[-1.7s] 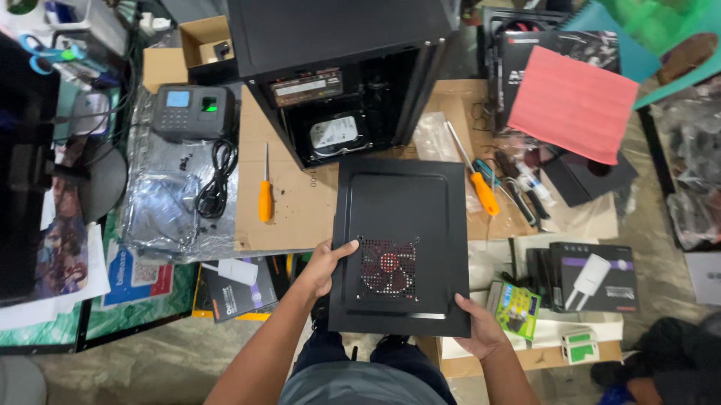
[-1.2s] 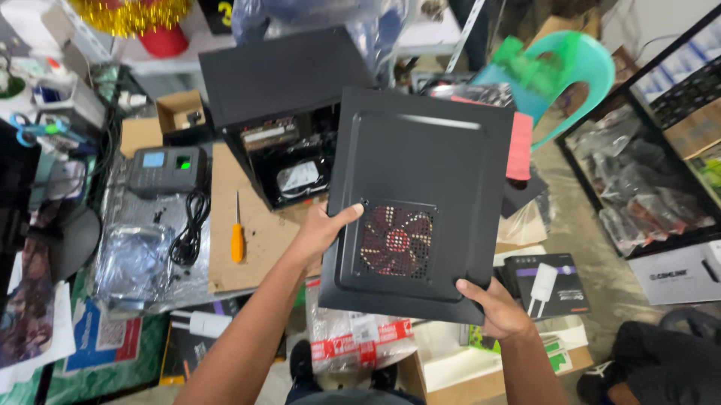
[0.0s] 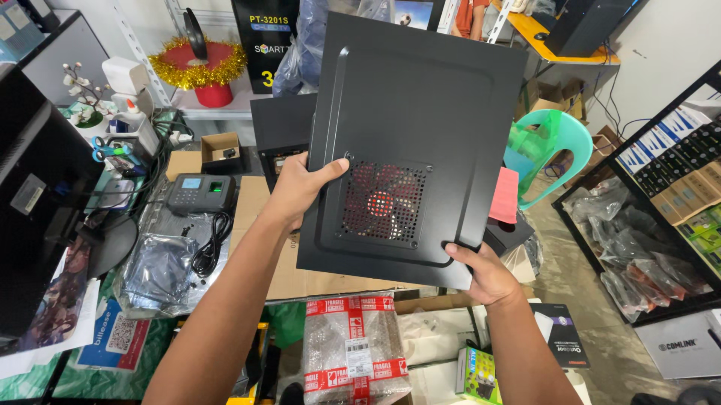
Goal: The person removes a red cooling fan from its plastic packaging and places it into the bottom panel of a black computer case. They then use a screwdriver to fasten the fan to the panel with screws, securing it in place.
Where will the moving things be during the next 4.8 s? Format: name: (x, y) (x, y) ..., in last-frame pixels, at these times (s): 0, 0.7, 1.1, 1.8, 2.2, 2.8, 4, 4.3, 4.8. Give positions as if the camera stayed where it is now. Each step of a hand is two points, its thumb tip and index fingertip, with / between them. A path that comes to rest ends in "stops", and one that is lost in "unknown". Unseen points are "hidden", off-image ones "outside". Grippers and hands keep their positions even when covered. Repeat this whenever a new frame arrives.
black case side panel with red fan: (408, 152) (406, 150) (402, 147) (404, 151) (404, 153) (404, 158) (334, 329) (331, 329) (324, 323)
left hand: (344, 164)/(344, 162) (340, 162)/(340, 161) (337, 161)/(337, 158) (340, 164)/(339, 157) (341, 166)/(341, 161) (345, 168)/(343, 164) (296, 332)/(298, 333) (294, 336)/(296, 338) (289, 332)/(288, 333)
right hand: (449, 249)/(439, 232) (446, 248)/(437, 229) (442, 246)/(435, 226) (442, 247)/(435, 229) (440, 249)/(435, 229) (437, 250)/(433, 231) (427, 261)/(425, 262) (416, 244)/(421, 243) (403, 223)/(395, 213)

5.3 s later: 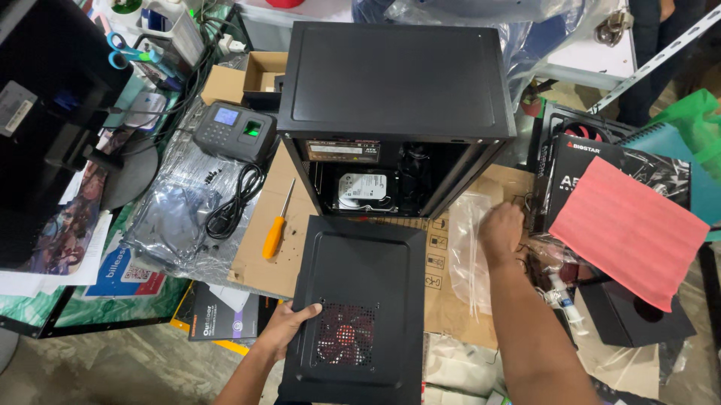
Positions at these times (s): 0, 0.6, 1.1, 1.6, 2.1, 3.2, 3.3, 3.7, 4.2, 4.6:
black case side panel with red fan: (357, 306) (358, 304) (364, 300) (385, 296) (385, 292) (372, 291) (372, 291) (371, 292) (372, 293) (377, 289)
long orange-handled screwdriver: (495, 272) (500, 276) (494, 272) (498, 269) (460, 280) (473, 268) (472, 268) (474, 260) (475, 258) (473, 269)
left hand: (318, 308)/(318, 303) (319, 305)/(319, 300) (325, 297)/(326, 290) (346, 292)/(347, 285) (346, 286)/(347, 280) (335, 283)/(331, 279) stops
right hand: (491, 208)/(495, 208) (518, 197)/(524, 196) (549, 206)/(555, 210) (561, 232)/(561, 233) (506, 231)/(505, 234) (487, 231)/(496, 236) (488, 230)/(498, 234) (486, 229)/(497, 234) (483, 231)/(497, 239) (463, 266)/(471, 261)

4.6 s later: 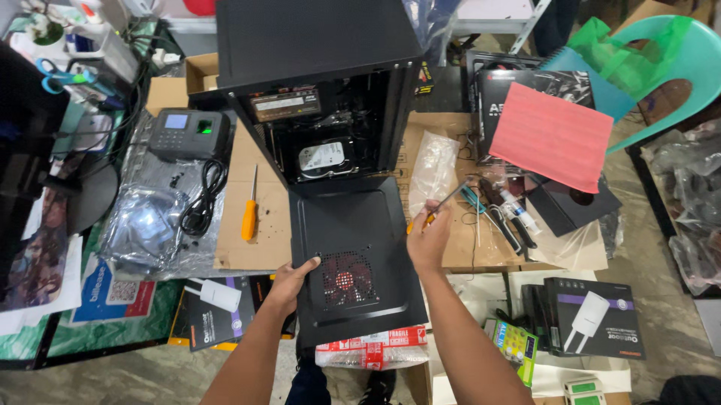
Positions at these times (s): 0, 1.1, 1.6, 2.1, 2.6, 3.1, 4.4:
black case side panel with red fan: (356, 256) (371, 244) stops
long orange-handled screwdriver: (434, 210) (398, 269) (394, 252) (392, 249) (363, 239) (379, 232) (356, 231)
left hand: (316, 260)/(315, 258) (339, 252)/(339, 248) (346, 250)/(346, 247) (349, 249)/(349, 246) (352, 248)/(351, 244) stops
right hand: (424, 211)/(431, 205) (413, 288)/(401, 263) (410, 265)/(393, 243) (410, 262)/(392, 242) (377, 240)/(374, 237) (405, 230)/(376, 220) (358, 217)/(378, 216)

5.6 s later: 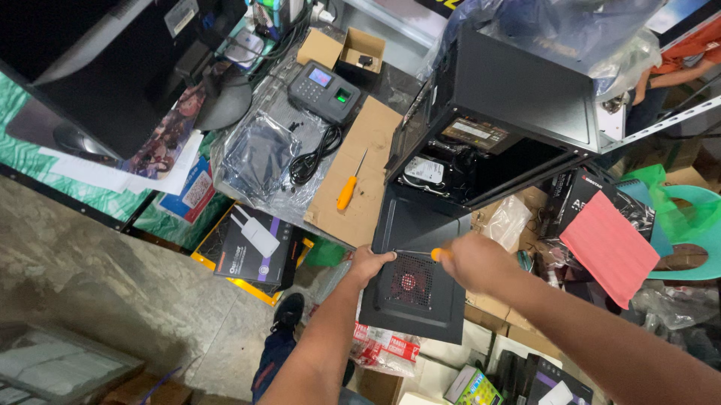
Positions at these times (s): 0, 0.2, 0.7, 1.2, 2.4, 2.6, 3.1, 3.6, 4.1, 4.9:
right hand: (441, 255)/(449, 253) (449, 261)/(442, 241) (459, 268)/(447, 244) (445, 275)/(442, 259) (440, 253)/(448, 256) (452, 259)/(448, 247) (449, 256)/(444, 241) (429, 254)/(435, 239) (430, 241)/(446, 248) (435, 265)/(444, 262)

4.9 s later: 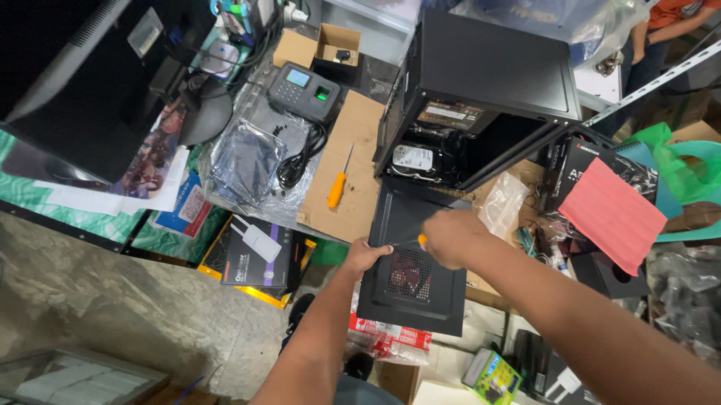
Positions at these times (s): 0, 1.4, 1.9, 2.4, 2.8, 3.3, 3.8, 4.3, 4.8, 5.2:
black case side panel with red fan: (415, 254) (521, 266) (504, 270) (506, 276) (502, 274) (470, 265) (457, 252) stops
long orange-handled screwdriver: (421, 240) (550, 338) (527, 350) (523, 363) (517, 359) (489, 338) (461, 315) (471, 338) (417, 331) (429, 330)
left hand: (393, 249)/(388, 241) (457, 266)/(458, 261) (440, 254)/(465, 270) (445, 278)/(453, 278) (438, 276)/(446, 281) (425, 261)/(430, 260) (392, 235)/(384, 235) (353, 205)/(354, 203) (408, 247)/(413, 245) (418, 246)/(421, 249)
right hand: (432, 252)/(441, 247) (522, 307)/(534, 301) (506, 318)/(518, 312) (504, 336)/(514, 341) (497, 329)/(506, 332) (470, 310)/(476, 310) (437, 303)/(450, 301) (444, 326)/(453, 325) (414, 356)/(426, 343) (422, 354)/(436, 341)

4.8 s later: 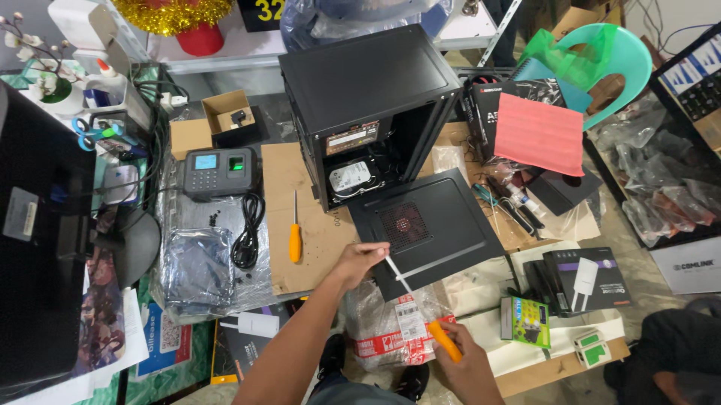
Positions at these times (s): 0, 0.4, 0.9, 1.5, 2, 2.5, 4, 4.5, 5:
long orange-handled screwdriver: (428, 321) (437, 315) (445, 315) (448, 298) (449, 266) (442, 263) (423, 243) (435, 247) (438, 244)
left hand: (383, 250)/(387, 244) (391, 244)/(396, 245) (397, 247)/(404, 251) (399, 244)/(402, 236) (397, 247)/(370, 247) (397, 250)/(383, 243) (399, 250)/(374, 245) (402, 251)/(381, 243) (404, 252)/(380, 247)
right hand: (437, 345)/(442, 326) (442, 340)/(448, 321) (453, 339)/(458, 317) (458, 323)/(462, 298) (464, 286)/(459, 261) (458, 276)/(448, 257) (426, 241)/(434, 233) (440, 248)/(444, 254) (444, 242)/(444, 240)

